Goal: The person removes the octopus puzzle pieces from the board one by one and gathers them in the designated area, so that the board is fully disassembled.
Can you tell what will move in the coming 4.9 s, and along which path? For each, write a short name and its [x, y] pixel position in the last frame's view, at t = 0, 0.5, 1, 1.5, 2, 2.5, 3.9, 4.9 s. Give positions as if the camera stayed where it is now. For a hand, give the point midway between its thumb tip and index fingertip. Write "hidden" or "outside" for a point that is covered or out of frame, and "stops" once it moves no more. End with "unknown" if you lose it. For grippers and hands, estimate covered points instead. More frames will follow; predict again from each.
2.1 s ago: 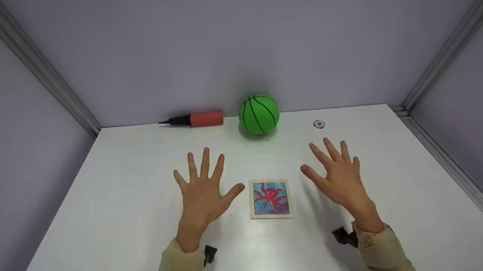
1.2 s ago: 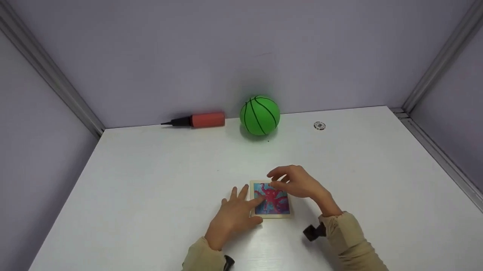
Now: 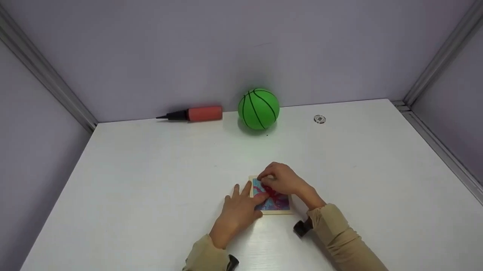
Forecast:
blue corner puzzle piece with red tentacle tip: [257, 184] [257, 184] [257, 184] [258, 184] [257, 183] [257, 183] [303, 170] [305, 170]
right hand: [261, 178] [260, 178] [259, 179] [260, 177] [259, 177] [258, 177] [305, 166] [306, 165]

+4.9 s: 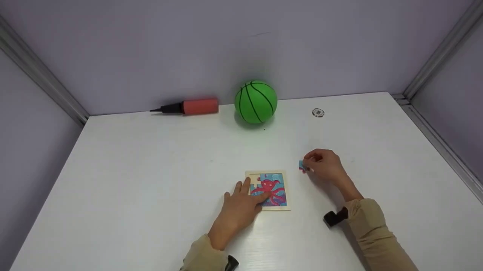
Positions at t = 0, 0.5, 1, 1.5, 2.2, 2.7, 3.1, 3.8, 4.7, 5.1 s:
blue edge puzzle piece with octopus head top: [266, 179] [266, 179] [266, 179] [264, 178] [264, 178] [264, 178] [265, 177] [270, 170] [322, 162] [327, 165]
right hand: [304, 160] [276, 167] [266, 172] [266, 174] [268, 173] [267, 174] [268, 175] [273, 168] [325, 160] [331, 161]

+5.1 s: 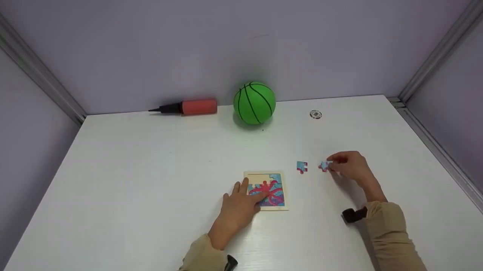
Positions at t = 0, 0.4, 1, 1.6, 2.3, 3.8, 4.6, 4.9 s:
blue corner puzzle piece with red curve: [275, 178] [275, 178] [275, 178] [275, 178] [273, 178] [277, 173] [326, 166] [343, 167]
right hand: [328, 162] [329, 163] [316, 155] [273, 175] [273, 176] [276, 169] [325, 162] [343, 159]

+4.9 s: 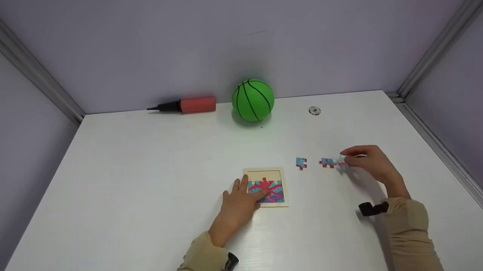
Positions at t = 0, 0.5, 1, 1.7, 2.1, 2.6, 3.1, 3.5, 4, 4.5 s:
left hand: [264, 196] [264, 195] [265, 196] [264, 210] stops
right hand: [343, 155] [348, 159] [348, 159] [283, 163] [254, 176] [253, 178] stops

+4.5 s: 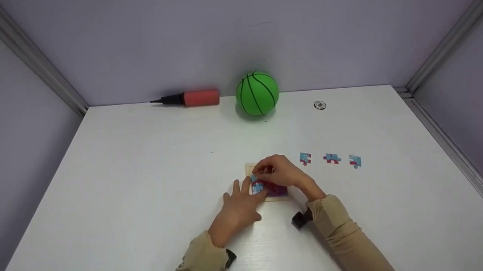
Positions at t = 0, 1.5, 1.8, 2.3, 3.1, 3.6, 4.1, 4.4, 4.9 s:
blue edge puzzle piece with red tentacle stripe: [256, 180] [256, 180] [256, 180] [258, 172] [306, 176] stops
right hand: [256, 174] [255, 174] [255, 174] [259, 167] [305, 170] [308, 174] [309, 171] [302, 167] [269, 165]

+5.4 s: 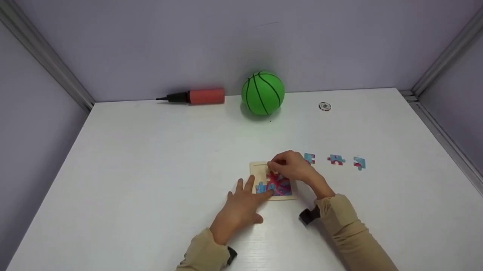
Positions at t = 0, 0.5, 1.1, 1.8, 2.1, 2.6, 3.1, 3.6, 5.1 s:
red octopus body puzzle piece: [272, 178] [272, 178] [273, 178] [273, 179] [284, 177] [327, 177] [340, 181] stops
right hand: [269, 166] [270, 168] [270, 170] [269, 169] [283, 164] [324, 168] [336, 171] [335, 168] [279, 171]

